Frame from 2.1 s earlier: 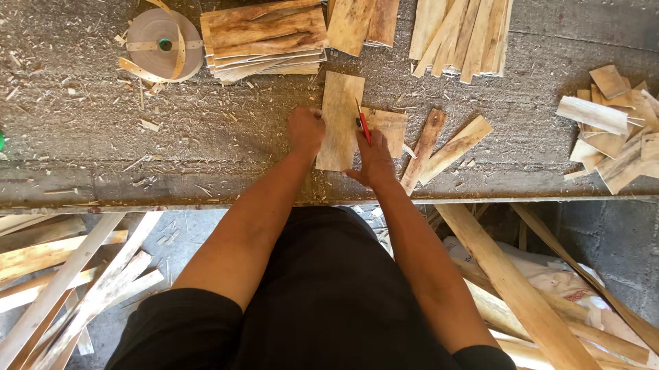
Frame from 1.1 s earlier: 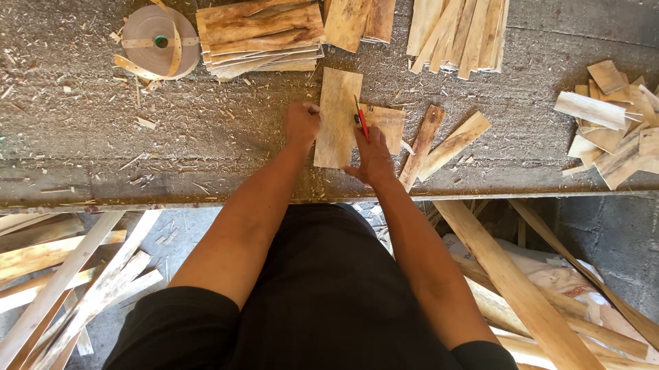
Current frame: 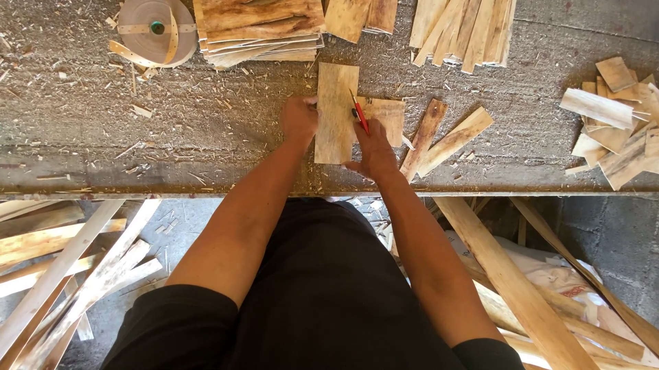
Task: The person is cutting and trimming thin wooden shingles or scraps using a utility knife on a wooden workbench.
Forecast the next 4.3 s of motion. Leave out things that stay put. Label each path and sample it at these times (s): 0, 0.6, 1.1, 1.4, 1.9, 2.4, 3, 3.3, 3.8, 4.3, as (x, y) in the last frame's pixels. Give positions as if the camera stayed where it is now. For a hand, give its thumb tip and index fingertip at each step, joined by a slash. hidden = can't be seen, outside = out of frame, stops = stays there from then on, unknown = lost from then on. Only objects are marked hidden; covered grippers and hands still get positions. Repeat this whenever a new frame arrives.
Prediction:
red utility knife: (360, 114) (360, 115) (358, 115) (361, 116) (388, 112) (366, 115) (360, 112) (358, 114) (357, 124) (355, 141)
left hand: (315, 110)/(317, 99) (314, 108)/(317, 102) (313, 109)/(320, 102) (322, 127)/(332, 110) (334, 128)/(344, 101) (344, 146)/(346, 102) (343, 143)/(345, 103) (341, 141)/(344, 103) (342, 131)/(342, 104) (338, 138)/(341, 102)
right hand: (345, 169)/(356, 121) (344, 169)/(356, 122) (344, 169)/(356, 123) (345, 170)/(357, 123) (381, 135)/(378, 119) (364, 139)/(374, 108) (359, 136)/(366, 109) (359, 145)/(362, 113) (360, 153)/(361, 123) (359, 169)/(360, 140)

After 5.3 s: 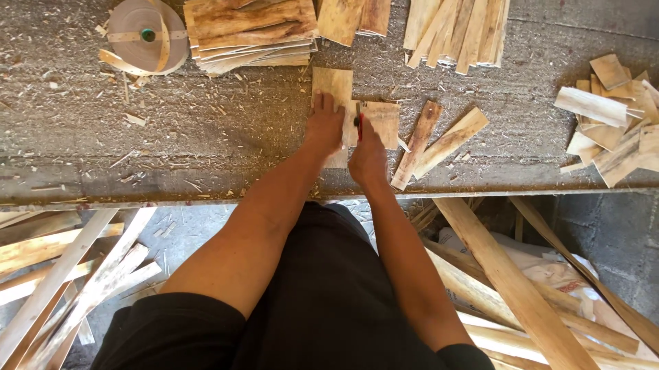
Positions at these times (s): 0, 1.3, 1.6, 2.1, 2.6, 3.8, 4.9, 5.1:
red utility knife: (359, 124) (350, 167) (363, 152) (368, 134) (396, 151) stops
long rectangular wooden shingle: (332, 117) (330, 118) (330, 115) (333, 118) (369, 121) (371, 126) stops
pale square wood piece: hidden hidden hidden hidden (332, 123) (329, 118) (318, 111) (318, 111)
left hand: (332, 141)/(340, 106) (333, 137)/(339, 106) (337, 143)/(340, 106) (317, 150)/(315, 140) (321, 148)/(315, 131) (333, 150)/(347, 130) (343, 141)/(342, 116) (345, 140)/(339, 112)
right hand: (362, 145)/(363, 116) (357, 193)/(356, 165) (358, 184)/(353, 159) (330, 165)/(355, 138) (372, 163)/(385, 150) stops

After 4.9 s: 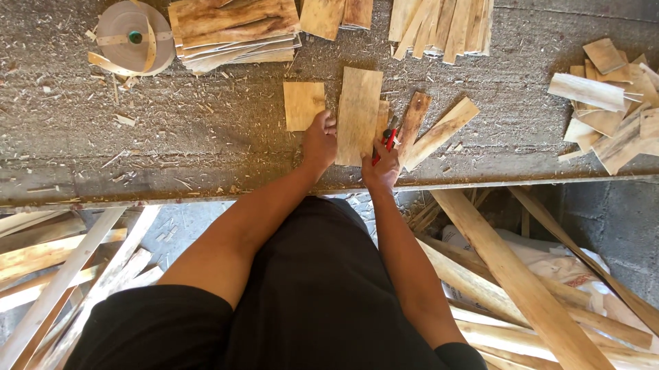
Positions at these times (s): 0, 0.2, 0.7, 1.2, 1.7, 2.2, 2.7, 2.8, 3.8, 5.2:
red utility knife: (389, 140) (389, 140) (389, 139) (387, 139) (385, 138) (385, 140) (391, 138) (402, 140) (377, 121) (372, 158)
pale wood strip: (441, 134) (441, 134) (441, 134) (441, 134) (441, 134) (441, 134) (441, 134) (441, 134) (447, 123) (446, 119)
left hand: (330, 134)/(328, 110) (334, 134)/(326, 107) (330, 128)/(332, 108) (334, 119)/(336, 99) (333, 121)/(330, 96) (347, 138)/(348, 108) (346, 135)/(345, 119) (345, 138)/(345, 119) (361, 135)/(360, 117) (360, 141)/(363, 111)
right hand: (364, 155)/(377, 140) (364, 155)/(377, 139) (365, 155)/(377, 140) (364, 156)/(376, 139) (363, 155)/(374, 139) (362, 154)/(373, 141) (375, 150)/(376, 142) (385, 150)/(385, 141) (376, 135)/(379, 113) (372, 185)/(378, 159)

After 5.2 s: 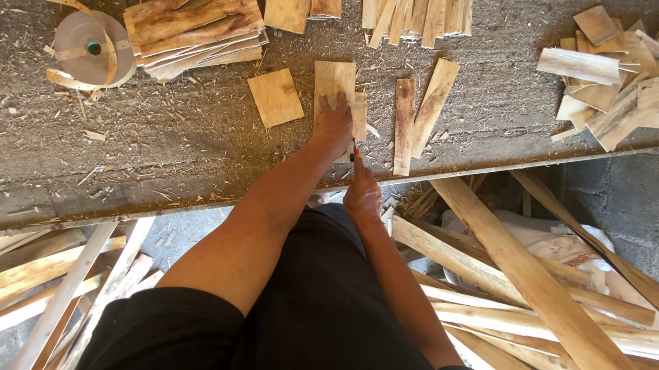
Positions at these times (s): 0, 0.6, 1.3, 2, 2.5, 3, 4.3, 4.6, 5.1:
red utility knife: (354, 153) (360, 110) (354, 115) (354, 159) (356, 103) (352, 113) (416, 127) (372, 131) (346, 129)
long rectangular wooden shingle: (334, 111) (334, 110) (332, 110) (332, 110) (331, 109) (331, 110) (336, 114) (336, 117) (320, 117)
pale square wood piece: (276, 98) (276, 98) (276, 98) (276, 98) (276, 98) (276, 98) (279, 96) (277, 100) (308, 136)
reddish-brown wood strip: (404, 127) (404, 127) (404, 127) (404, 127) (404, 127) (404, 127) (415, 131) stops
left hand: (343, 136)/(344, 103) (342, 128)/(343, 102) (341, 131)/(343, 103) (335, 138)/(342, 105) (338, 133)/(341, 102) (337, 131)/(341, 103) (292, 128)/(272, 74) (283, 131)/(265, 72) (323, 166)/(279, 117)
right hand: (357, 182)/(360, 154) (365, 133)/(366, 104) (359, 134)/(355, 114) (356, 175)/(355, 149) (360, 121)/(361, 96) (359, 129)/(353, 110) (386, 143)/(407, 130) (335, 156)/(359, 134) (326, 149)/(334, 134)

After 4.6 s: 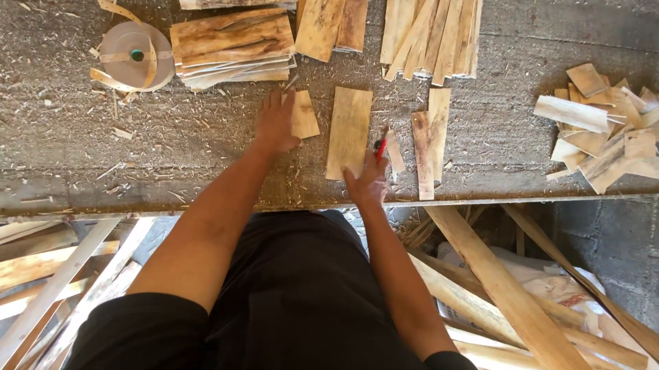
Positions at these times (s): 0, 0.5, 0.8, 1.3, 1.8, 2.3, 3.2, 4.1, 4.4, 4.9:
red utility knife: (381, 149) (359, 144) (381, 144) (391, 142) (377, 123) (346, 106) (342, 134) (350, 131) (364, 130) (433, 145)
long rectangular wooden shingle: (349, 134) (338, 130) (338, 130) (335, 126) (329, 132) (329, 141) (329, 141) (324, 154) (328, 142) (396, 124)
pale square wood piece: (295, 115) (324, 148) (342, 145) (352, 147) (335, 148) (313, 137) (306, 141) (306, 149) (309, 138) (315, 127)
left hand: (299, 143)/(289, 88) (336, 176)/(300, 127) (306, 167)/(292, 169) (309, 156)/(306, 154) (289, 141)/(291, 133) (288, 137)/(289, 124) (287, 142)/(281, 132) (283, 145)/(284, 135) (284, 145)/(281, 137) (295, 143)/(290, 140)
right hand: (345, 169)/(369, 151) (339, 161)/(347, 148) (360, 156)/(366, 147) (370, 156)/(377, 148) (359, 141)/(362, 131) (330, 128)/(331, 118) (319, 165)/(332, 141) (330, 182)/(344, 140) (330, 175)/(354, 141) (380, 156)/(419, 147)

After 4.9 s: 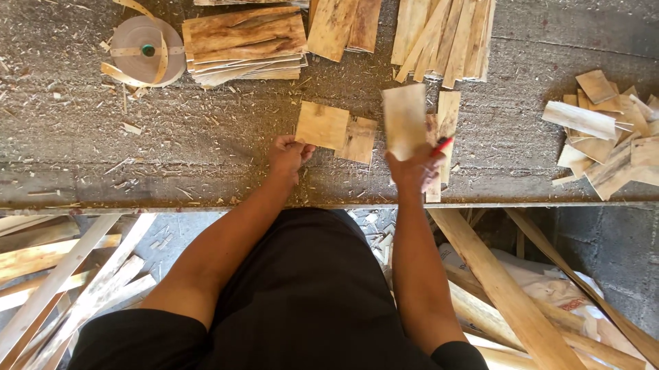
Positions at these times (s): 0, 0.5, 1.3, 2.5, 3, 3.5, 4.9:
red utility knife: (441, 147) (398, 139) (380, 145) (375, 151) (366, 169) (366, 172) (433, 169)
long rectangular wooden shingle: (406, 125) (424, 139) (424, 139) (424, 139) (424, 139) (424, 139) (399, 134)
pale square wood piece: (322, 125) (353, 153) (349, 158) (257, 77) hidden hidden hidden
left hand: (303, 141)/(298, 137) (330, 125)/(331, 113) (335, 155)/(329, 153) (237, 91)/(238, 84) unknown
right hand: (388, 156)/(427, 149) (377, 160)/(388, 145) (355, 162)/(371, 147) (356, 168)/(363, 153) (345, 183)/(354, 169) (346, 185)/(353, 170) (384, 179)/(422, 163)

